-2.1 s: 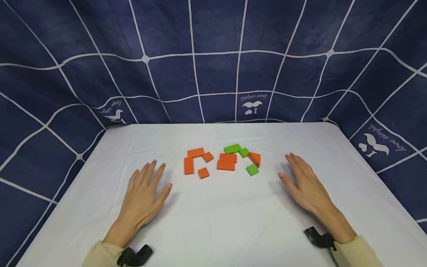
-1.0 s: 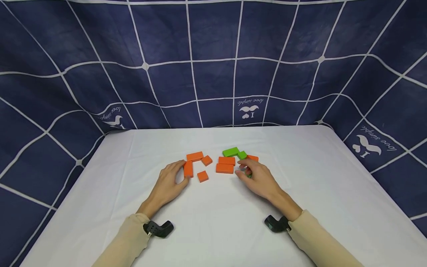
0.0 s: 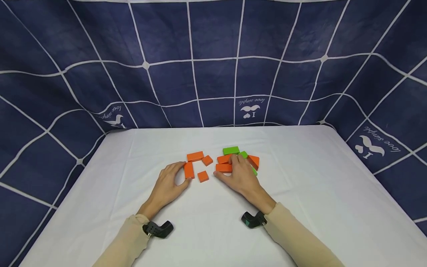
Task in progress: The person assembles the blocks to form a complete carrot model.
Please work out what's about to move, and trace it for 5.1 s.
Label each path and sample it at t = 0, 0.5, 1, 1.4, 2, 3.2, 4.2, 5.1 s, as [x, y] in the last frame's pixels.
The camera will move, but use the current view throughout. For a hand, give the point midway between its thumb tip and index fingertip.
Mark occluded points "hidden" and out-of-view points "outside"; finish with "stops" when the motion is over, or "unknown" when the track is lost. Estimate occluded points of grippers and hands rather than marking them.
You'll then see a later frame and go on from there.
orange rectangular block: [189, 170] [189, 171] [190, 172] [190, 172] [195, 176] [210, 187] stops
orange rectangular block: [223, 168] [223, 168] [224, 169] [219, 173] [218, 175] [220, 186] stops
left hand: [184, 172] [185, 173] [185, 174] [185, 174] [192, 178] [206, 189] stops
right hand: [221, 170] [221, 170] [224, 171] [219, 176] [215, 176] [216, 188] [215, 189] [215, 185]

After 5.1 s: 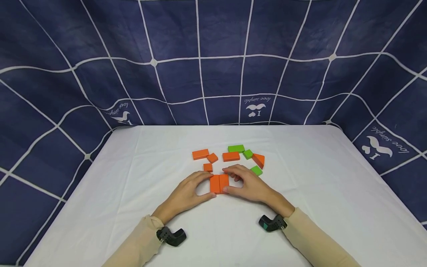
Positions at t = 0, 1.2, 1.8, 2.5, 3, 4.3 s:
orange rectangular block: [231, 156] [231, 156] [230, 156] [231, 159] [233, 166] [234, 183]
right hand: [221, 182] [228, 160] [228, 158] [230, 159] [232, 167] [232, 185]

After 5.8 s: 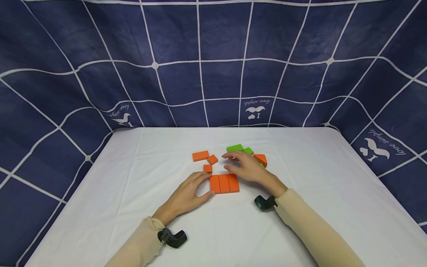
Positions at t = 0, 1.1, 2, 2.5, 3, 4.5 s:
orange square block: [212, 159] [212, 161] [220, 163] [223, 173] [225, 187] [230, 198]
right hand: [222, 164] [213, 162] [222, 165] [225, 176] [226, 190] [232, 201]

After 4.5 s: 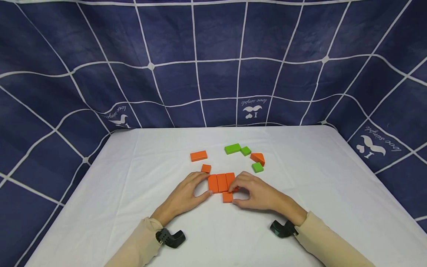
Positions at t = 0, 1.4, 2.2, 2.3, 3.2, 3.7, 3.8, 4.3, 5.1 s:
orange square block: [206, 168] [206, 168] [205, 169] [203, 169] [218, 195] stops
right hand: [230, 201] [232, 187] stops

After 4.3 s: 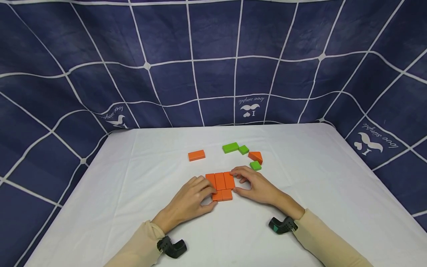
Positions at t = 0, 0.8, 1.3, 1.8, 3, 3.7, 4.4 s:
orange rectangular block: [196, 155] [196, 155] [196, 155] [196, 155] [196, 155] [201, 155] [211, 155]
left hand: [213, 200] [207, 183] stops

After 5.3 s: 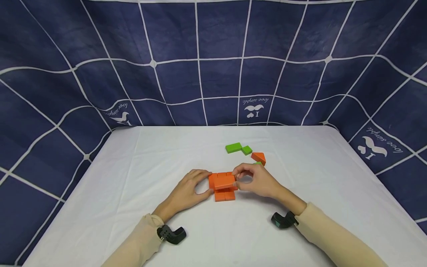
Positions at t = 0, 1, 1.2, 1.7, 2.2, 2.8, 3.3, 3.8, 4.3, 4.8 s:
orange rectangular block: [224, 182] [226, 205] stops
orange triangular block: [259, 157] [259, 157] [259, 157] [259, 157] [259, 157] [259, 157] [259, 158] [261, 162] [259, 170] [248, 179]
green square block: [259, 163] [259, 163] [259, 163] [259, 163] [259, 163] [259, 163] [259, 163] [253, 168] [250, 168] [249, 167]
right hand: [232, 183] [234, 207] [233, 208] [233, 209] [233, 207] [256, 161] [260, 158] [260, 163] [259, 172] [248, 185]

